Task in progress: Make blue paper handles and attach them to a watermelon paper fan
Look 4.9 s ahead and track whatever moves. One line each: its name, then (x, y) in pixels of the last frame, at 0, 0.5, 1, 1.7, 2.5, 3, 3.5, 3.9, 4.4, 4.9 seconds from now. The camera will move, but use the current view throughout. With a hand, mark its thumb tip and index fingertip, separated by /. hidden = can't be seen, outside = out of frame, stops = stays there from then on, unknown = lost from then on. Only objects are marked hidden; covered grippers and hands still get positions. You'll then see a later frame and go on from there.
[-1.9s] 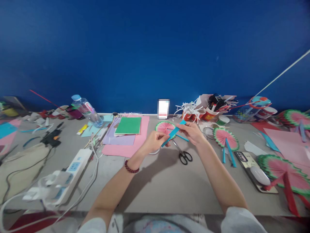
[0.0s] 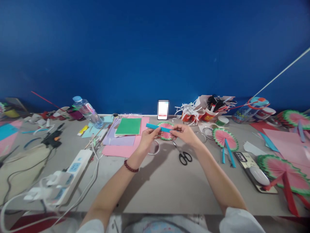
blue paper strip handle: (161, 129) (164, 131) (166, 130) (166, 130) (166, 130) (168, 132) (167, 133) (167, 132) (167, 133) (162, 144)
left hand: (161, 127)/(161, 131) (160, 131)/(158, 132) (160, 131)/(161, 128) (160, 131)/(161, 128) (158, 131)/(158, 129) (161, 133)/(160, 131) (159, 134)/(159, 132) (156, 133)/(158, 131) (154, 137)/(156, 135) (168, 145)/(170, 146)
right hand: (170, 131)/(170, 132) (172, 132)/(173, 132) (174, 129)/(172, 127) (177, 129)/(174, 127) (179, 130)/(175, 127) (172, 133)/(170, 127) (175, 134)/(171, 131) (178, 134)/(173, 131) (178, 134)/(174, 132) (171, 144)/(166, 143)

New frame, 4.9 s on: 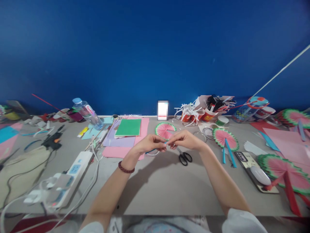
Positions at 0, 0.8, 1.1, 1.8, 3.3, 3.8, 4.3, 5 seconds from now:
blue paper strip handle: (162, 145) (161, 140) (164, 140) (163, 141) (162, 145) (163, 146) (164, 139) (163, 139)
left hand: (168, 146)/(170, 146) (167, 138)/(168, 137) (170, 140)/(170, 138) (169, 137)/(168, 137) (169, 138)/(167, 140) (170, 138)/(171, 140) (171, 138)/(171, 138) (164, 140)/(166, 141)
right hand: (171, 144)/(166, 144) (168, 132)/(167, 133) (167, 133)/(167, 136) (167, 132)/(167, 135) (167, 132)/(166, 135) (168, 130)/(172, 136) (171, 128)/(174, 134) (169, 136)/(167, 137)

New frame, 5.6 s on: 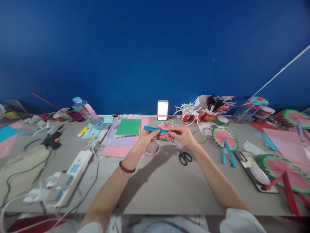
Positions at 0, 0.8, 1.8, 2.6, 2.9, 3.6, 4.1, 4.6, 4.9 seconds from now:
blue paper strip handle: (158, 130) (157, 132) (157, 134) (158, 134) (157, 134) (157, 134) (161, 137) stops
right hand: (168, 132)/(165, 130) (167, 137)/(167, 141) (162, 140)/(164, 143) (160, 139)/(162, 142) (160, 139)/(160, 142) (160, 138)/(160, 143) (160, 136)/(158, 144) stops

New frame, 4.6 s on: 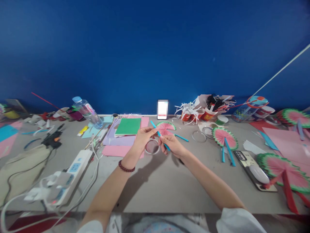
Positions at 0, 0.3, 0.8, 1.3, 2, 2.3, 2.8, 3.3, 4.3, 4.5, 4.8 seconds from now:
blue paper strip handle: (160, 136) (161, 136) (161, 137) (162, 137) (160, 138) (160, 139) (163, 144) (163, 142) (156, 132) (156, 132) (154, 131)
left hand: (159, 129)/(158, 132) (159, 128)/(159, 131) (161, 130)/(159, 134) (159, 129)/(158, 130) (157, 128)/(155, 130) (157, 128)/(155, 131) (162, 131)/(159, 135) (157, 126)/(156, 132) (160, 132)/(158, 132) (157, 127)/(158, 132) (152, 123)/(153, 125)

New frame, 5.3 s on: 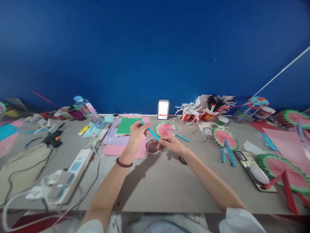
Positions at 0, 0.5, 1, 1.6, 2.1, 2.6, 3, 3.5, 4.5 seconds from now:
blue paper strip handle: (152, 132) (156, 133) (155, 134) (164, 140) (176, 156) (173, 155) (173, 158) (170, 158) (169, 160)
white tape roll: (153, 146) (153, 146) (153, 146) (153, 146) (153, 146) (154, 145) (155, 144) (157, 152) (157, 154)
left hand: (151, 122)/(145, 128) (152, 125)/(149, 124) (150, 122)/(146, 125) (159, 130)/(157, 129) (165, 147)/(165, 148) (156, 154)/(156, 152) (155, 150)/(155, 149) (160, 154)/(160, 153) (159, 154)/(161, 150)
right hand: (159, 140)/(157, 147) (160, 138)/(157, 146) (158, 140)/(158, 149) (168, 149)/(165, 150) (185, 162)/(184, 164) (182, 166)/(177, 162) (173, 167)/(171, 162) (163, 155)/(161, 146) (169, 150)/(165, 145)

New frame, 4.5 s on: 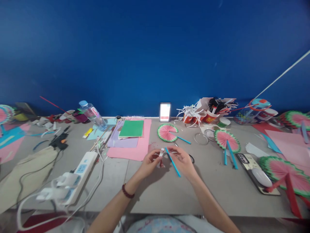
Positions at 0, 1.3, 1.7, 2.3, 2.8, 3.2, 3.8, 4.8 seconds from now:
blue paper strip handle: (173, 162) (173, 162) (173, 162) (173, 162) (173, 162) (173, 162) (171, 163) (163, 162)
white tape roll: (160, 158) hidden (159, 160) (160, 161) (160, 161) (160, 161) (163, 168) (142, 144)
black-handled scissors: (190, 158) (183, 163) (180, 161) (178, 160) (179, 160) (178, 160) (178, 148) (180, 147)
small white piece of tape: hidden hidden hidden hidden hidden hidden (164, 149) (172, 150)
right hand: (171, 153)/(168, 148) (187, 167)/(184, 164) (186, 165)/(183, 163) (184, 163)/(182, 163) (185, 163)/(184, 164) (184, 163)/(183, 164) (173, 156)/(176, 151) (174, 153)/(176, 151)

